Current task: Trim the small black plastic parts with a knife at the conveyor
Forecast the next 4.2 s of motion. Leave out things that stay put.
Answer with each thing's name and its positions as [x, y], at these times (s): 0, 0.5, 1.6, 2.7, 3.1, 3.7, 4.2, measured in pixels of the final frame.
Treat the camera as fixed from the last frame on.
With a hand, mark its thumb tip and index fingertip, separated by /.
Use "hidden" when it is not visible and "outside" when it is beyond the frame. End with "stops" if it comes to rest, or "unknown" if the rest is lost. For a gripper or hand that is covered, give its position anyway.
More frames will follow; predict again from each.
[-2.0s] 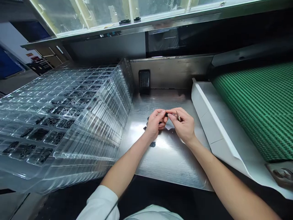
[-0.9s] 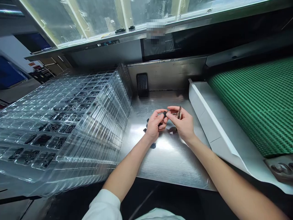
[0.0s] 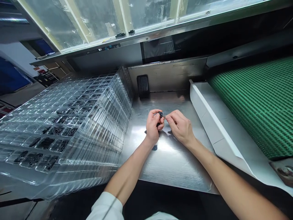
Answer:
small metal trimming knife: [167, 118] [165, 119] [166, 119] [173, 120] [174, 120] [171, 126] [176, 122]
left hand: [161, 113]/[160, 112] [161, 113]/[161, 112] [161, 113]/[162, 113] [165, 114]/[166, 115] [161, 112]/[162, 115] [156, 111]/[155, 121] [169, 125]/[165, 138]
right hand: [168, 116]/[166, 120] [166, 118]/[166, 122] [166, 118]/[166, 121] [166, 117]/[166, 120] [167, 117]/[168, 120] [164, 123]/[162, 124] [167, 120]/[167, 118]

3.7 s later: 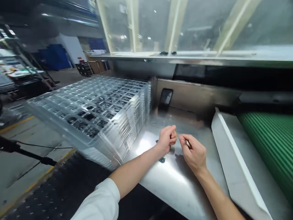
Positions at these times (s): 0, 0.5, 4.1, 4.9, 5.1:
small metal trimming knife: [188, 143] [193, 142] [179, 137] [189, 135] [192, 134]
left hand: [177, 124]/[171, 133] [193, 140]/[181, 151] [147, 107]/[152, 108] [169, 126]/[174, 125] [167, 126]/[171, 126]
right hand: [181, 138]/[179, 139] [185, 137]/[184, 135] [175, 137]/[174, 136] unknown

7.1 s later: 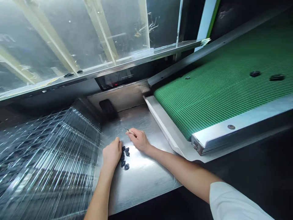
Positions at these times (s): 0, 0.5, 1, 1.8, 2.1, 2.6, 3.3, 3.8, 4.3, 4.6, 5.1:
small black plastic part: [116, 138] [117, 130] [123, 137] [127, 135] [128, 131] [124, 133] [119, 132] stops
left hand: [121, 142]/[119, 145] [121, 125]/[122, 128] [115, 129]/[115, 133] [127, 133]/[130, 130] [126, 131]/[132, 128] [122, 133]/[128, 130] [118, 130]/[120, 129] stops
right hand: [128, 132]/[128, 137] [125, 133]/[126, 133] [124, 136]/[125, 136] [124, 133]/[130, 133] unknown

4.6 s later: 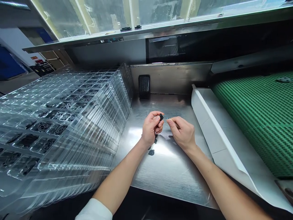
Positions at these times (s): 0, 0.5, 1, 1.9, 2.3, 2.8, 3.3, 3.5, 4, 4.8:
small metal trimming knife: [168, 120] [167, 120] [166, 120] [175, 123] [176, 123] [168, 128] [179, 118] [180, 119] [182, 118] [166, 121]
small black plastic part: [161, 117] [161, 118] [161, 117] [166, 120] [167, 120] [159, 120] [166, 119] [167, 120] [169, 120] [159, 118]
left hand: [162, 116]/[162, 115] [162, 116]/[162, 115] [161, 116]/[162, 115] [165, 118]/[166, 118] [168, 118]/[166, 118] [161, 115]/[158, 117] [158, 117]/[157, 117] [166, 118]/[166, 118] [171, 122]/[171, 115] [160, 113]/[162, 115]
right hand: [168, 121]/[168, 126] [168, 121]/[169, 126] [167, 121]/[169, 126] [166, 121]/[167, 124] [169, 119]/[168, 126] [161, 126]/[160, 123] [169, 118]/[167, 122] [171, 117]/[169, 122] [173, 116]/[170, 122] [168, 121]/[167, 124]

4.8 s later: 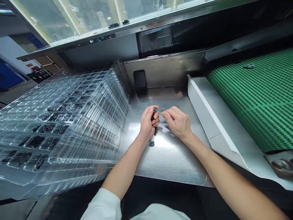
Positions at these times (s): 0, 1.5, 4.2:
small metal trimming knife: [163, 113] [171, 116] [159, 119]
left hand: [155, 106]/[157, 108] [162, 110]/[164, 115] [135, 73]/[129, 79]
right hand: [163, 113]/[164, 116] [162, 114]/[164, 118] [162, 120]/[159, 122]

